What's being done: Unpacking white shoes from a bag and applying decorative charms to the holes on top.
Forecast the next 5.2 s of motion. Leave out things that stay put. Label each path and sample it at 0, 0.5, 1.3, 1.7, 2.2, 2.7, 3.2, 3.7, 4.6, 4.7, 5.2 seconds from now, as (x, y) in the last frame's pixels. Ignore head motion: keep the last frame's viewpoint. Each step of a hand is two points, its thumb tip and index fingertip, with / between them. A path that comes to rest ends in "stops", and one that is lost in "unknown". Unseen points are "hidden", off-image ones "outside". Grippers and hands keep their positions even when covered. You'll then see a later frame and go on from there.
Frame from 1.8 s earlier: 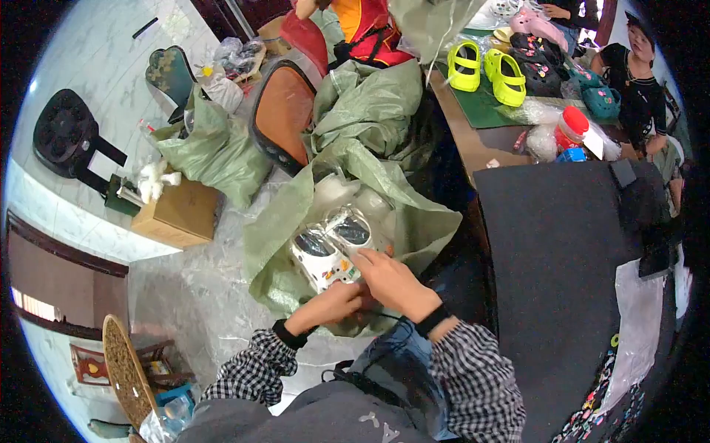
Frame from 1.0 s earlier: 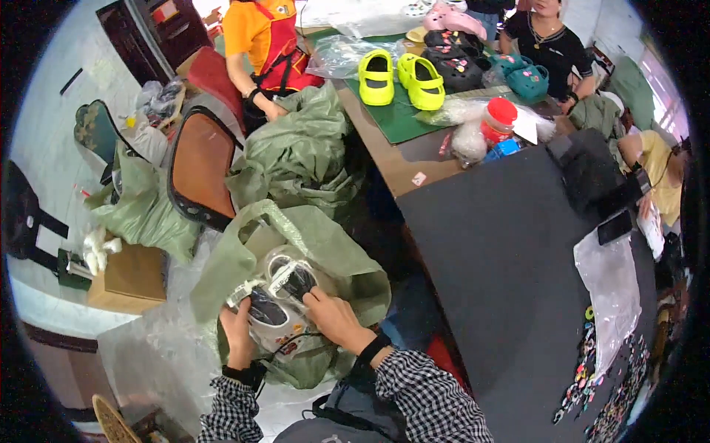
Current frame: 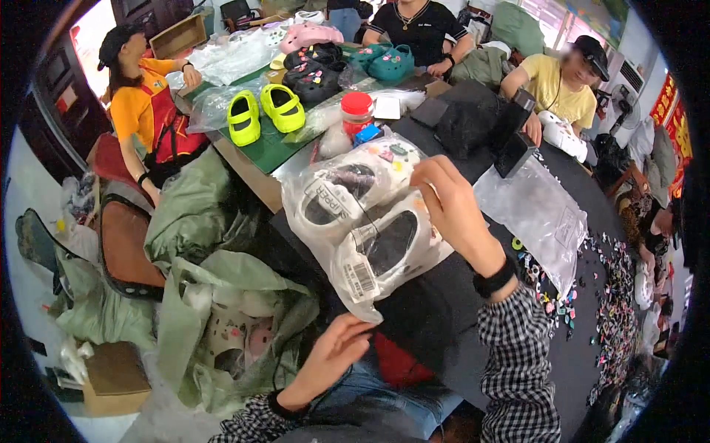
clear plastic slipper bag: (366, 216) (367, 221) (365, 214) (400, 191) (412, 194) (413, 200) (410, 203) (414, 204) (429, 202) (414, 204) (419, 203)
white clog with smiley charm: (355, 183) (352, 186) (348, 180) (366, 179) (382, 187) stops
white clog with golf charm: (394, 241) (395, 235) (396, 226) (423, 180) (441, 175) (448, 180) (442, 181) stops
left hand: (365, 341)/(369, 319) (372, 313)/(375, 289) (266, 225)/(265, 207) (333, 245)/(323, 220) (356, 263)/(364, 267) (356, 294)/(356, 305) (327, 288)/(320, 300) (313, 272)/(305, 285) (364, 271)/(364, 241) (357, 268)/(357, 242) (360, 267)/(366, 244)
right hand: (418, 193)/(415, 182) (429, 225)/(435, 201) (425, 245)/(442, 204) (439, 187)/(444, 168) (430, 267)/(428, 252) (384, 314)/(377, 300) (404, 292)/(407, 285) (490, 258)/(492, 250) (499, 263)/(502, 249) (512, 260)/(516, 252) (622, 297)/(619, 271)

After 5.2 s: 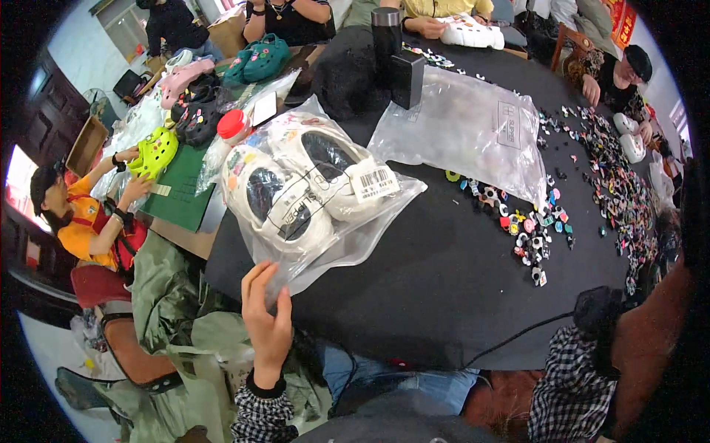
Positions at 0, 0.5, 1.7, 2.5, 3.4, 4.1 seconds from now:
clear plastic slipper bag: (311, 197) (304, 197) (309, 192) (297, 198) (288, 201) (370, 259)
white clog with smiley charm: (272, 197) (272, 197) (272, 197) (272, 197) (258, 218) (364, 313)
white clog with golf charm: (330, 164) (330, 164) (330, 164) (330, 164) (303, 167) (398, 229)
left hand: (283, 291)/(276, 267) (278, 303)/(269, 277) (281, 292)/(274, 270) (274, 293)/(267, 279) (346, 305)/(337, 281) (280, 275)/(277, 260)
right hand: (612, 229)/(593, 184) (641, 187)/(637, 143) (604, 246)/(621, 224) (348, 276)/(324, 256) (333, 260)/(307, 239) (473, 335)/(450, 319)

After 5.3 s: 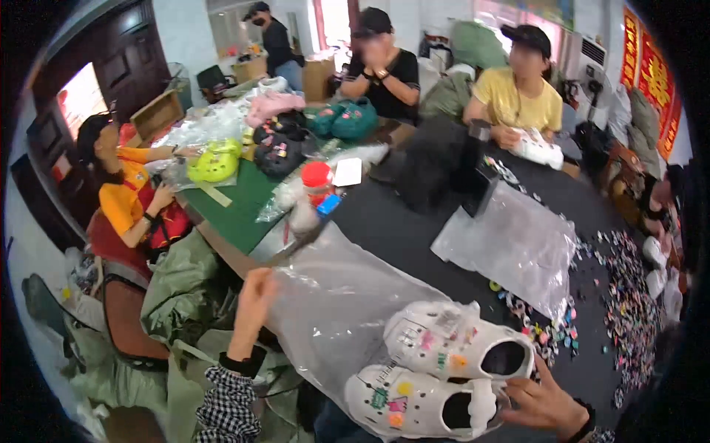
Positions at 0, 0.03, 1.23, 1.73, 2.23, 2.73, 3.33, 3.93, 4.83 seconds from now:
clear plastic slipper bag: (349, 316) (356, 314) (351, 319) (359, 323) (353, 324) (330, 326) (329, 329) (334, 324) (311, 265)
white clog with smiley charm: (419, 404) (423, 400) (433, 390) (433, 390) (433, 390) (433, 390) (433, 390) (426, 392) (450, 359)
white clog with golf charm: (457, 341) (461, 342) (454, 335) (451, 335) (449, 339) (475, 331) (477, 320) (474, 319) (505, 334)
left hand: (277, 280)/(275, 272) (287, 281)/(281, 269) (282, 268)/(288, 265) (311, 251)/(305, 241) (296, 244)/(300, 246) (252, 260)/(260, 258) (256, 308)/(260, 298) (277, 330)/(284, 311) (299, 294)/(291, 270)
right hand: (512, 412)/(511, 411) (510, 413)/(509, 410) (524, 391)/(509, 379) (489, 325)/(481, 308) (494, 342)/(490, 316) (523, 327)/(515, 313) (497, 398)/(484, 362) (489, 387)/(482, 355) (498, 391)/(499, 376)

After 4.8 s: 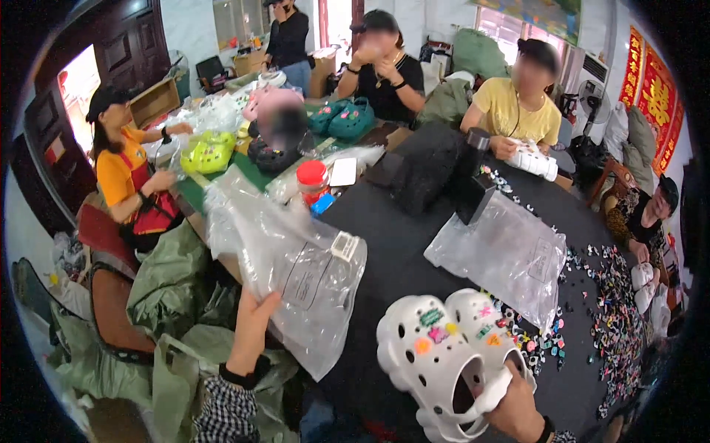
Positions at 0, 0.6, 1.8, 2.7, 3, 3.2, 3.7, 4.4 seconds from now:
clear plastic slipper bag: (291, 266) (282, 284) (294, 304) (445, 263) (458, 261) (491, 270) (523, 258) (506, 251)
white clog with smiley charm: (435, 365) (427, 365) (419, 366) stops
white clog with golf charm: (490, 341) (485, 338) (478, 366) stops
left hand: (278, 296)/(270, 270) (243, 308)/(237, 289) (239, 333)/(246, 317) (423, 353)/(439, 342) (408, 337)/(424, 328) (364, 292)/(377, 281) (437, 260)/(444, 245) (440, 247)/(444, 252)
right hand: (483, 397)/(484, 382) (476, 403)/(477, 361) (381, 251)/(385, 246) (548, 292)/(539, 283) (517, 303)/(515, 278) (561, 301)/(555, 270) (571, 301)/(572, 273) (555, 284)/(550, 270)

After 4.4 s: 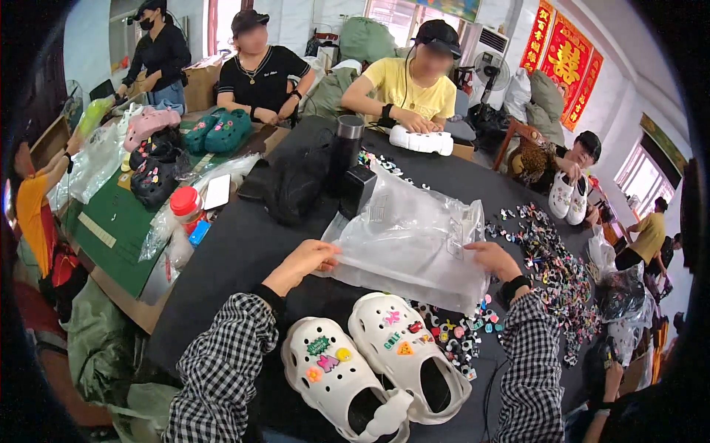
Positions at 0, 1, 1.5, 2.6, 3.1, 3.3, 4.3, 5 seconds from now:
clear plastic slipper bag: (410, 238) (391, 237) (401, 245) (410, 236) stops
white clog with smiley charm: (342, 379) (342, 379) (342, 379) (323, 382) (309, 369) (305, 370) (317, 370) (317, 370)
white clog with golf charm: (407, 357) (407, 357) (407, 357) (393, 366) (381, 386) (378, 386) (390, 380) (390, 380)
small black box: (357, 192) (361, 169) (369, 192) stops
left hand: (334, 252)/(341, 254) (339, 263)/(337, 244) (335, 260)/(333, 245) (299, 397)/(276, 352) (287, 368)/(283, 325) (276, 364)/(274, 330) outside/(405, 425) outside/(408, 430)
right hand: (474, 259)/(465, 245) (361, 166)/(381, 139) (376, 210)/(386, 174) (431, 401)/(428, 358) (405, 438)/(413, 388) (405, 435)/(412, 390) (438, 312)/(429, 301) (433, 310)/(433, 299)

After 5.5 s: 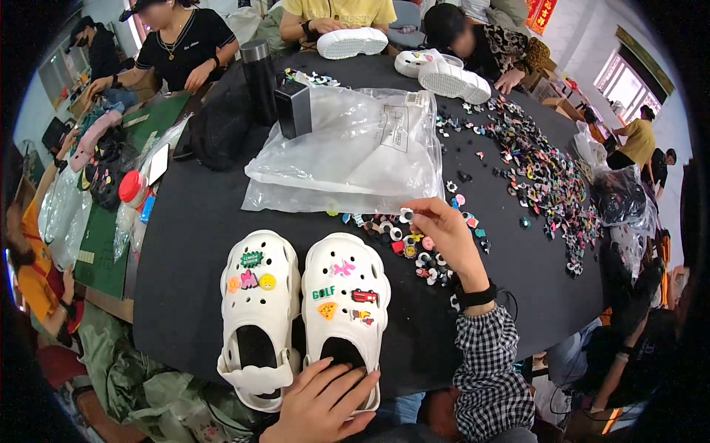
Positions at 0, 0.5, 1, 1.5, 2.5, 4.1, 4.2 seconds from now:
pink shoe charm: (407, 215) (404, 227) (419, 233) (422, 232) hidden hidden hidden
left hand: (379, 411)/(373, 379) (375, 410)/(373, 378) (336, 412)/(330, 350) (355, 347)/(364, 330) (363, 336)/(376, 324) stops
right hand: (414, 219)/(406, 207) (413, 230)/(408, 220) (425, 244)/(421, 215) (426, 241)/(416, 222) (410, 230)/(410, 220) (400, 237)/(397, 224) (399, 240)/(395, 228)

